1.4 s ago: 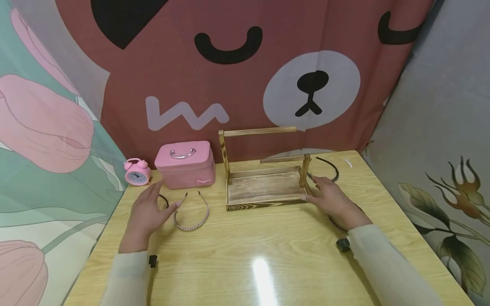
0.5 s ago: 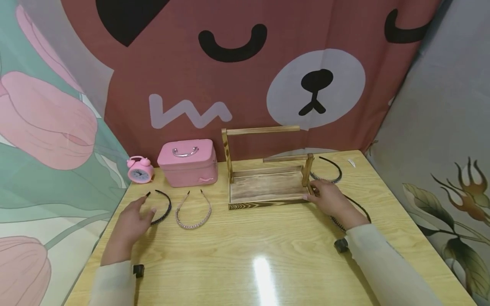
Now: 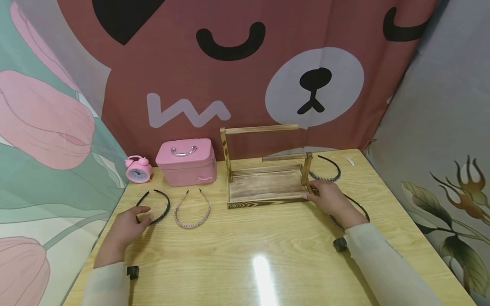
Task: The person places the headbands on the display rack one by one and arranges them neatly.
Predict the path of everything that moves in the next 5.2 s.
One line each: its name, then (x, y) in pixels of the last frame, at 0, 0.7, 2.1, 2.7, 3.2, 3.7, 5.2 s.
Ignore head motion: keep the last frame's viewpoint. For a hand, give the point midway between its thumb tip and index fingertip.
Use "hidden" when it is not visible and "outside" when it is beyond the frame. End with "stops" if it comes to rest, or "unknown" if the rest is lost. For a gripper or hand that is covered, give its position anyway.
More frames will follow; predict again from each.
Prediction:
dark blue beaded headband: (157, 221) (154, 222) (146, 195) (151, 176) (171, 164) (181, 129) (222, 105)
left hand: (153, 213) (153, 222) (144, 205) (150, 188) (172, 171) (183, 138) (224, 110)

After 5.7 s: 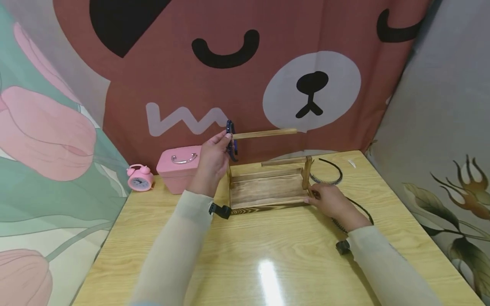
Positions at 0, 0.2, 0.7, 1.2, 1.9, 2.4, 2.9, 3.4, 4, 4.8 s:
dark blue beaded headband: (230, 129) (233, 132) (234, 139) (234, 140) stops
pink beaded headband: (191, 232) (191, 232) (191, 232) (191, 232) (191, 232) (191, 232) (191, 232) (191, 232) (191, 231) (196, 215)
left hand: (232, 131) (236, 135) (237, 139) (237, 140) (231, 146) (205, 182) (195, 221) (192, 230) (190, 236) (194, 222)

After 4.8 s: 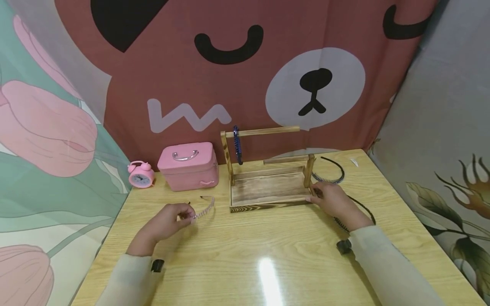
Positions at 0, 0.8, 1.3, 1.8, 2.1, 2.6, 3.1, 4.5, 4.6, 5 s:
pink beaded headband: (201, 214) (187, 176) (183, 152) (186, 117) (196, 98) (208, 95) (218, 112) (227, 137) stops
left hand: (195, 220) (184, 187) (183, 165) (191, 127) (200, 111) (212, 105) (222, 118) (232, 142) stops

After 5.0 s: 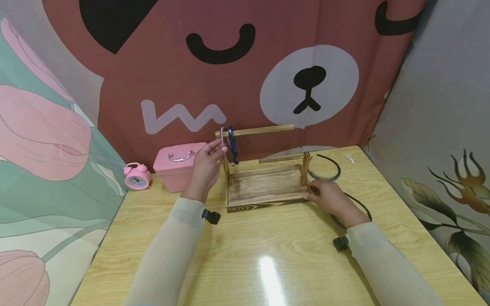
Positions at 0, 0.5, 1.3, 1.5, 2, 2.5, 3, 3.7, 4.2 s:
left hand: (227, 143) (219, 164) (232, 194) (232, 196) stops
right hand: (308, 191) (308, 192) (308, 191) (307, 191) (307, 191) (308, 191) (308, 190) (331, 194) (351, 218)

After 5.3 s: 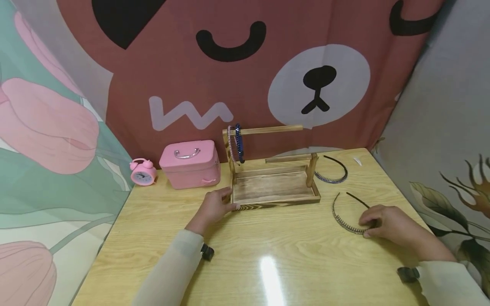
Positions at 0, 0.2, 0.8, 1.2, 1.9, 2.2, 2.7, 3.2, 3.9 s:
silver rhinestone headband: (356, 231) (354, 231) (351, 228) (353, 205) (360, 170) (352, 158) (332, 147) (305, 118) (275, 100)
right hand: (363, 232) (362, 231) (361, 230) (362, 208) (363, 172) (356, 159) (336, 143) (309, 115) (280, 99)

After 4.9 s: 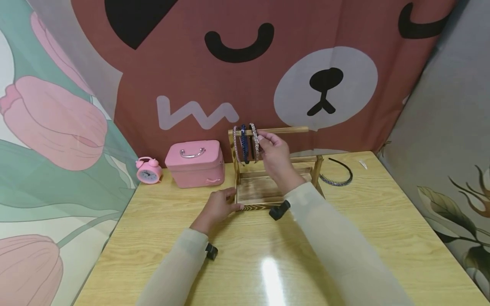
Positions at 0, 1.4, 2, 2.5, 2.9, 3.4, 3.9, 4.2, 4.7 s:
light blue rhinestone headband: (341, 184) (341, 184) (341, 184) (338, 183) (338, 184) (340, 180) (355, 140) (355, 124) (329, 118)
right hand: (259, 135) (295, 156) (349, 175) (349, 180) (348, 184) (348, 180) (359, 146) (358, 127) (333, 111)

